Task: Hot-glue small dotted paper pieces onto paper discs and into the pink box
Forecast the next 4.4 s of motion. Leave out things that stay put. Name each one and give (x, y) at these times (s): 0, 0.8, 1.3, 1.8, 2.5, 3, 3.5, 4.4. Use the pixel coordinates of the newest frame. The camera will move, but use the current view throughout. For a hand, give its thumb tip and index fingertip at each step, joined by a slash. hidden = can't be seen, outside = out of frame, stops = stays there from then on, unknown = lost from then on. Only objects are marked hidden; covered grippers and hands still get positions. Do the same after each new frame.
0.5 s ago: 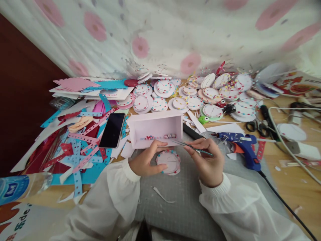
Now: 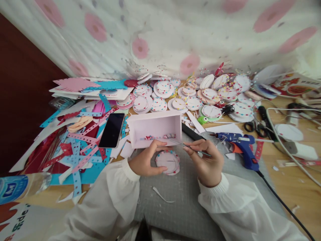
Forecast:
teal tweezers: (196, 149) (172, 141) (155, 137) (178, 133) (170, 136) (172, 139) (164, 140) (192, 144)
left hand: (167, 172)/(168, 145) (167, 173)/(167, 146) (166, 172)/(167, 147) (167, 174)/(166, 147) (166, 174)/(167, 148) (166, 173)/(167, 148) (166, 172)/(167, 149) (165, 168)/(163, 135)
right hand: (185, 148)/(194, 153) (177, 143)/(176, 148) (159, 137)/(156, 141) (183, 134)/(176, 137) (178, 137)/(174, 140) (179, 139)/(176, 144) (171, 138)/(167, 143) (192, 142)/(198, 145)

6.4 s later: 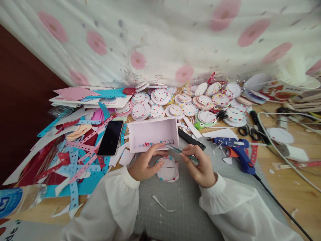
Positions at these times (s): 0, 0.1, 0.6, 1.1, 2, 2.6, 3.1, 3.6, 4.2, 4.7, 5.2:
teal tweezers: (184, 153) (184, 153) (196, 147) (184, 157) (181, 153) (177, 157) (181, 156) (181, 155) (183, 153) (189, 153) (172, 150)
left hand: (163, 163)/(165, 144) (163, 163)/(165, 146) (164, 166)/(165, 147) (168, 184)/(166, 151) (168, 180)/(165, 151) stops
right hand: (183, 155)/(184, 158) (183, 155)/(184, 157) (190, 148)/(190, 144) (181, 153)/(176, 153) (179, 154)/(176, 152) (180, 156)/(170, 154) (179, 155)/(173, 151) (180, 157)/(175, 154) (181, 155)/(178, 152) (185, 154)/(182, 150) (177, 155)/(172, 154)

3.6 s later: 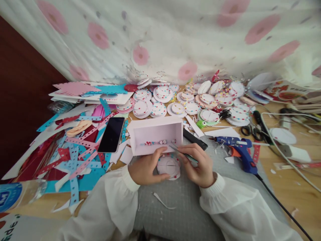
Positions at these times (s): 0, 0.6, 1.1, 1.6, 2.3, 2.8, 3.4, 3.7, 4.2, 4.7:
teal tweezers: (184, 153) (186, 151) (191, 151) (174, 148) (176, 151) (185, 151) (188, 149) (182, 149) (179, 148) (181, 150)
right hand: (183, 155)/(178, 152) (183, 154)/(180, 150) (187, 152)/(184, 148) (179, 153)/(174, 152) (181, 154)/(176, 154) (183, 153)/(181, 151) (185, 152)/(184, 150) (184, 152)/(181, 152) stops

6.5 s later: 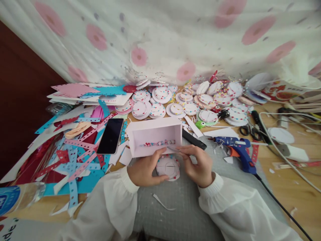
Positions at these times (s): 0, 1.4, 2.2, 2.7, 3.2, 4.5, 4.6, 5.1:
pink open cardboard box: (155, 137) (154, 135) (154, 130) stops
teal tweezers: (179, 152) (197, 144) (200, 147) (194, 149) (188, 150) (188, 157) (188, 157) (197, 152)
left hand: (166, 179)/(166, 150) (168, 180)/(166, 145) (125, 189)/(131, 179) (163, 150)/(164, 155) (164, 151)/(168, 152) (160, 147)/(161, 154) (160, 147)/(161, 154) (168, 155)/(169, 155)
right hand: (182, 152)/(180, 154) (200, 142)/(202, 143) (206, 144)/(208, 145) (200, 147)/(200, 147) (191, 148)/(193, 149) (185, 157)/(183, 158) (185, 157)/(184, 158) (197, 152)/(201, 152)

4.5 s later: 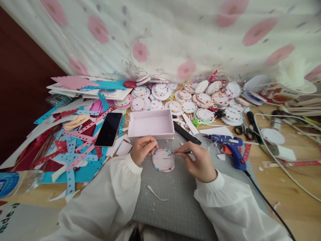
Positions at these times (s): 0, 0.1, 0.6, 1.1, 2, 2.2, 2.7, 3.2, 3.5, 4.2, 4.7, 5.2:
teal tweezers: (182, 152) (182, 151) (190, 147) (188, 149) (176, 159) (162, 175) (142, 175) (145, 165) (146, 166) (147, 168) stops
blue hot glue gun: (231, 145) (231, 145) (231, 145) (231, 145) (231, 145) (231, 145) (229, 145) (227, 142) (235, 138) (191, 145) (189, 145) (188, 145)
left hand: (156, 142)/(157, 148) (156, 142)/(157, 149) (164, 150)/(164, 150) (165, 149)/(164, 149) (166, 155)/(164, 169) (163, 167)/(150, 187) (147, 160)/(144, 168) (153, 156)/(148, 162) (154, 158)/(145, 163) (156, 160)/(142, 162) stops
right hand: (179, 152)/(178, 153) (179, 151)/(178, 152) (191, 146)/(194, 147) (188, 147)/(191, 148) (189, 171)/(182, 175) (170, 193)/(168, 201) (218, 159)/(237, 153) (221, 150)/(237, 148) (214, 148)/(238, 143) (186, 152)/(197, 146) (186, 152)/(197, 145) (186, 153)/(196, 144)

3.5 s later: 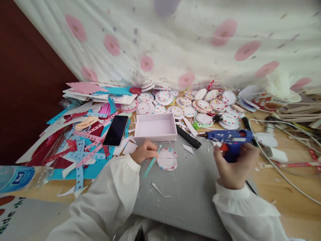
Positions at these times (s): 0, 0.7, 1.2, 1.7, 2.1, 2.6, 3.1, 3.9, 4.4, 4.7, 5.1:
teal tweezers: (152, 163) (152, 165) (152, 165) (152, 165) (152, 165) (151, 166) (153, 164) (191, 146) (182, 150) stops
blue hot glue gun: (232, 139) (192, 145) (190, 145) (190, 145) (190, 145) (220, 145) stops
left hand: (159, 156)/(151, 160) (161, 157)/(148, 159) (161, 157)/(149, 160) (161, 158)/(149, 160) (161, 158)/(150, 161) (160, 158)/(148, 161) (161, 151)/(151, 158) (165, 156)/(160, 150) (170, 171)/(172, 149) stops
right hand: (213, 147)/(234, 143) (188, 151)/(198, 146) (188, 152)/(198, 145) (188, 153)/(197, 144) (189, 152)/(198, 144) (216, 152)/(227, 149) (158, 168)/(153, 165) (188, 145)/(191, 147) (178, 148)/(182, 150) (176, 149)/(180, 152) (176, 150)/(180, 152)

